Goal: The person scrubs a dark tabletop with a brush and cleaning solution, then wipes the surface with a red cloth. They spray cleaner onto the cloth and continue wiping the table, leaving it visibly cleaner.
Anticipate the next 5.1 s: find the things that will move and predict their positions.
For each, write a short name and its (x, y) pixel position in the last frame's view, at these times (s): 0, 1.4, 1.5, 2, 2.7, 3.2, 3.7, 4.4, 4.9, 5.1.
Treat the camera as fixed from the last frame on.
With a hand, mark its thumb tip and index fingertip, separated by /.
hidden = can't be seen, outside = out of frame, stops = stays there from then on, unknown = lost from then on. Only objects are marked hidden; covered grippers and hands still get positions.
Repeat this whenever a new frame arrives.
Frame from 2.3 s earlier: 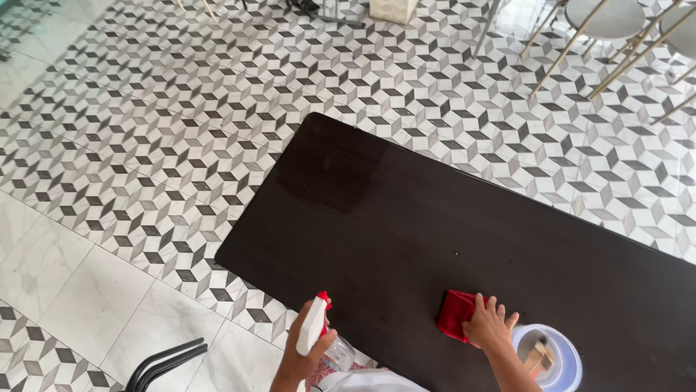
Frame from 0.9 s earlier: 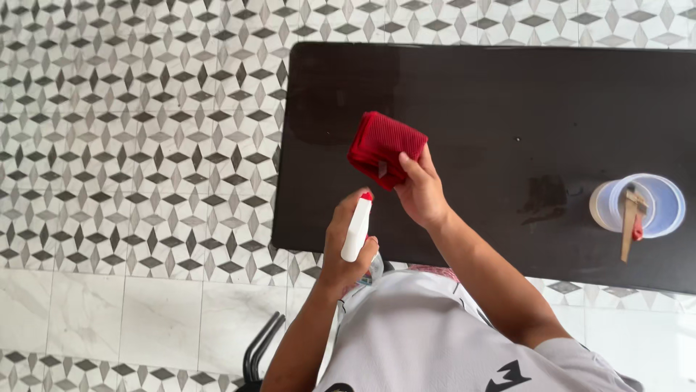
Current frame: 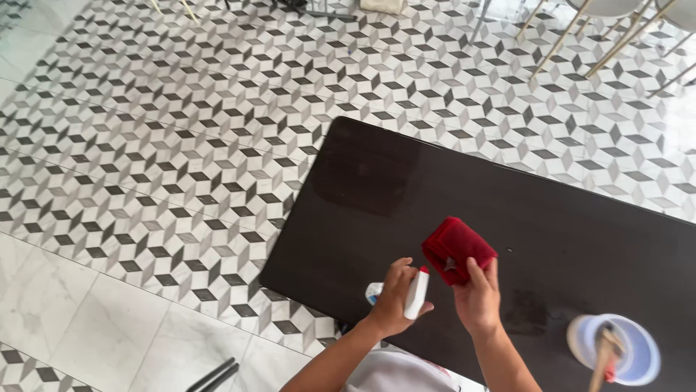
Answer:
red cloth: (457, 249) (483, 286) (471, 299) (391, 205) (374, 198) (377, 186) (380, 193) (463, 196) (399, 140) (387, 157)
clear spray bottle with white and red trigger: (400, 294) (602, 350) stops
left hand: (429, 308)/(420, 272) (466, 301)/(453, 252) (460, 307)/(457, 267) (398, 204)/(388, 193) (372, 191)/(362, 177) (376, 195)/(378, 183) (378, 205)/(385, 184) (469, 209)/(480, 185) (405, 157)/(410, 134) (388, 174)/(393, 150)
right hand: (473, 259)/(475, 240) (505, 291)/(494, 261) (489, 300)/(474, 271) (472, 254)/(484, 244) (484, 283)/(500, 269) (477, 290)/(493, 277) (473, 285)/(491, 275) (477, 289)/(493, 276) stops

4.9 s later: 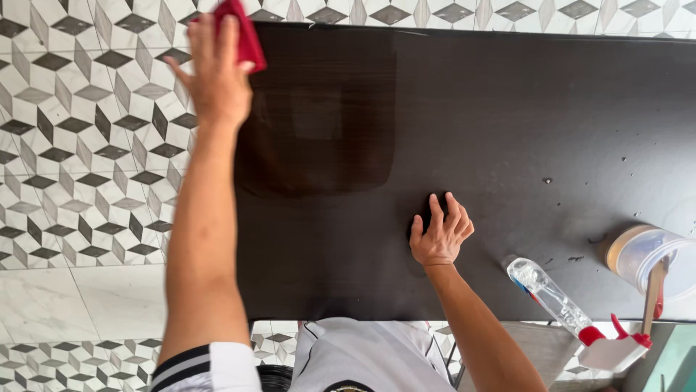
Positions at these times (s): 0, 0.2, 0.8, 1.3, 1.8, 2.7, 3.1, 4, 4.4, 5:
red cloth: (234, 38) (232, 79) (259, 100) (301, 144) (218, 140) (279, 286) (451, 319) (566, 226) stops
clear spray bottle with white and red trigger: (565, 311) (565, 311) (565, 311) (565, 311) (565, 311) (565, 311) (529, 317) (489, 273) (489, 273) (491, 248)
left hand: (261, 67)/(245, 21) (249, 110)/(233, 69) (283, 123)/(259, 89) (310, 159)/(304, 131) (230, 152)/(202, 131) (268, 286)/(265, 248) (426, 314)/(429, 279) (507, 212)/(478, 176) (434, 245)/(417, 226) (459, 236)/(450, 218)
right hand: (418, 219)/(433, 197) (418, 218)/(433, 197) (414, 217)/(429, 195) (407, 214)/(422, 193) (398, 203)/(414, 181) (372, 338)/(362, 326) (548, 365)/(549, 349) (666, 281)/(676, 261) (624, 234)/(658, 211) (611, 213)/(630, 192)

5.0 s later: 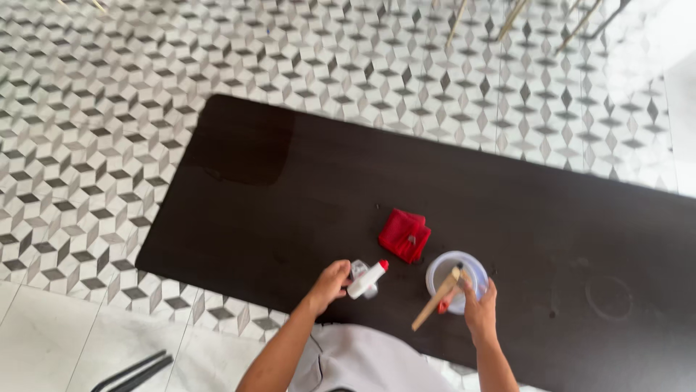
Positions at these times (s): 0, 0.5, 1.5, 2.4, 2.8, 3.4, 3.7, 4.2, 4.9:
clear spray bottle with white and red trigger: (365, 280) (369, 283) (377, 281) (401, 288) (407, 297) (399, 283) stops
long wooden brush: (436, 298) (436, 298) (436, 298) (436, 298) (436, 298) (442, 307) (470, 309) (454, 334) (453, 326)
left hand: (346, 268)/(349, 268) (331, 251)/(316, 221) (368, 305)/(365, 281) (375, 301)/(370, 270) (386, 322)/(387, 285) (341, 301)/(339, 279) (330, 299)/(328, 282) (328, 297)/(328, 280) (323, 300)/(325, 283)
right hand: (466, 286)/(487, 282) (467, 280)/(496, 267) (432, 307)/(433, 301) (432, 310)/(442, 288) (439, 316)/(454, 288) (439, 319)/(435, 307) (466, 309)/(465, 301) (440, 325)/(436, 313) (445, 324)/(444, 314)

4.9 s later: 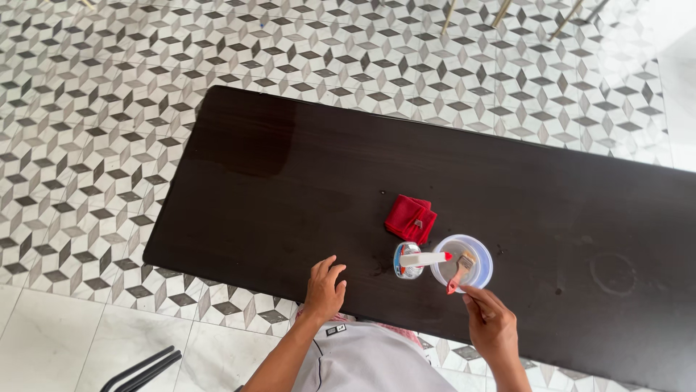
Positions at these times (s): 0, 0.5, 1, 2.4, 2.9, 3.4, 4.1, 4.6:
long wooden brush: (474, 296) (530, 251) (404, 288) (333, 218) (306, 232) (305, 242) (310, 205) (302, 213)
left hand: (344, 283)/(343, 267) (327, 282)/(324, 267) (258, 292)/(259, 280) (249, 241)/(237, 217) (252, 246)/(244, 227) (251, 250)/(243, 231) (260, 261)/(247, 230) (261, 266)/(248, 232)
right hand: (466, 296)/(464, 287) (553, 267)/(543, 257) (422, 306)/(422, 307) (338, 222)/(336, 217) (309, 239)/(306, 235) (307, 246)/(306, 242) (311, 210)/(310, 205) (303, 215)/(302, 220)

